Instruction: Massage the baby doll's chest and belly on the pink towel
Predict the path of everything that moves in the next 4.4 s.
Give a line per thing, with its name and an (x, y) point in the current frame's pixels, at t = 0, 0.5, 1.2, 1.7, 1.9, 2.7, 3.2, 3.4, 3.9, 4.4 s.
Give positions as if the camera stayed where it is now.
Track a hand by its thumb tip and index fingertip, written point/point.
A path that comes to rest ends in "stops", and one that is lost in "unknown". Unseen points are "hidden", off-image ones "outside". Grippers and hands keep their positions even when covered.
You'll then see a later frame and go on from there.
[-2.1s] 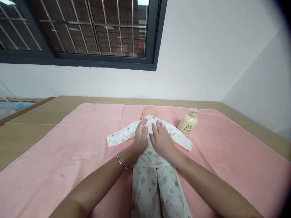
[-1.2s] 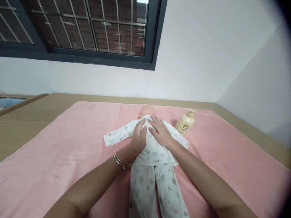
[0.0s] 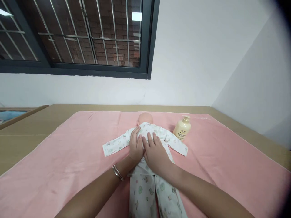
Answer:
left hand: (140, 135)/(140, 128) (140, 136)/(137, 127) (146, 135)/(147, 129) (145, 133)/(145, 126) (148, 139)/(146, 132) (146, 135)/(143, 128) (146, 136)/(146, 129) (145, 132)/(146, 126) (150, 139)/(145, 131) (147, 134)/(147, 128)
right hand: (144, 150)/(143, 136) (145, 137)/(141, 129) (149, 134)/(148, 127) (148, 137)/(148, 129) (148, 133)/(148, 125) (150, 134)/(150, 127) (151, 135)/(150, 127) (149, 144)/(149, 134) (152, 134)/(152, 126) (149, 135)/(149, 126)

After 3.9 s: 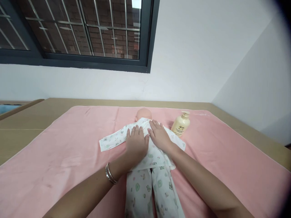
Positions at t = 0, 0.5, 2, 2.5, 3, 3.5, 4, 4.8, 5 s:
left hand: (147, 135)/(142, 127) (144, 130)/(145, 124) (143, 128)/(143, 120) (142, 132)/(142, 124) (138, 133)/(136, 122) (139, 134)/(139, 124) (139, 133)/(138, 124) (133, 117)/(134, 112) (143, 107)/(145, 105)
right hand: (149, 130)/(150, 122) (146, 131)/(147, 122) (144, 137)/(146, 129) (148, 132)/(148, 125) (144, 135)/(142, 125) (143, 138)/(140, 127) (145, 134)/(143, 123) (154, 166)/(151, 168) (156, 171)/(155, 175)

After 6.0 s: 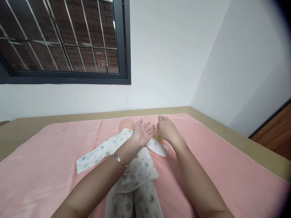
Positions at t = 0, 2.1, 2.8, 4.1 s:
baby doll in white patterned pajamas: (131, 168) (131, 168) (130, 176) (129, 175)

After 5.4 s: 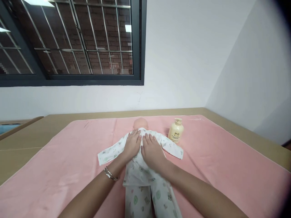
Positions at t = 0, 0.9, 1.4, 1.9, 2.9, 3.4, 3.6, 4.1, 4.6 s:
left hand: (140, 136)/(141, 131) (138, 138)/(139, 132) (140, 138)/(139, 131) (140, 136)/(140, 130) (141, 140)/(138, 133) (140, 141)/(139, 134) (139, 141)/(140, 134) (137, 144)/(127, 132) (138, 142)/(135, 131)
right hand: (142, 145)/(143, 135) (142, 142)/(141, 134) (143, 140)/(143, 132) (143, 139)/(143, 132) (146, 137)/(147, 130) (146, 140)/(149, 132) (147, 136)/(148, 127) (142, 143)/(140, 133) (142, 145)/(140, 136)

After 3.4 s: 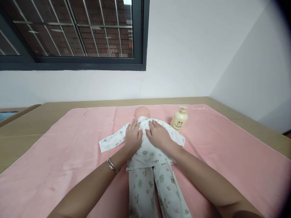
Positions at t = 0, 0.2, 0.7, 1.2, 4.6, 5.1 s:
baby doll in white patterned pajamas: (146, 157) (147, 157) (146, 157) (146, 156) (148, 142) (148, 142)
left hand: (141, 129)/(140, 122) (141, 130)/(141, 122) (139, 133)/(128, 121) (139, 130)/(136, 120) (170, 122)/(171, 117) (167, 98)/(173, 100)
right hand: (147, 128)/(150, 121) (148, 125)/(150, 115) (143, 132)/(141, 121) (143, 133)/(141, 124) unknown

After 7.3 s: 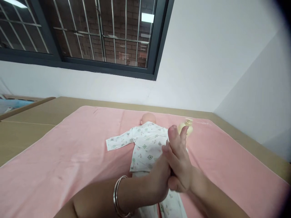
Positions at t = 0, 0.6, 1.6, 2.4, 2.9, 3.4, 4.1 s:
baby doll in white patterned pajamas: (151, 163) (151, 161) stops
left hand: (177, 144)/(179, 130) (145, 129)/(145, 124) (146, 133)/(146, 126) (149, 129)/(149, 123) (152, 134)/(150, 127) (147, 127)/(146, 122) (149, 132)/(150, 126)
right hand: (168, 177)/(165, 144) (147, 135)/(140, 129) (146, 139)/(141, 130) (152, 131)/(154, 124) (155, 128)/(155, 122) (152, 134)/(151, 127) (153, 131)/(152, 124)

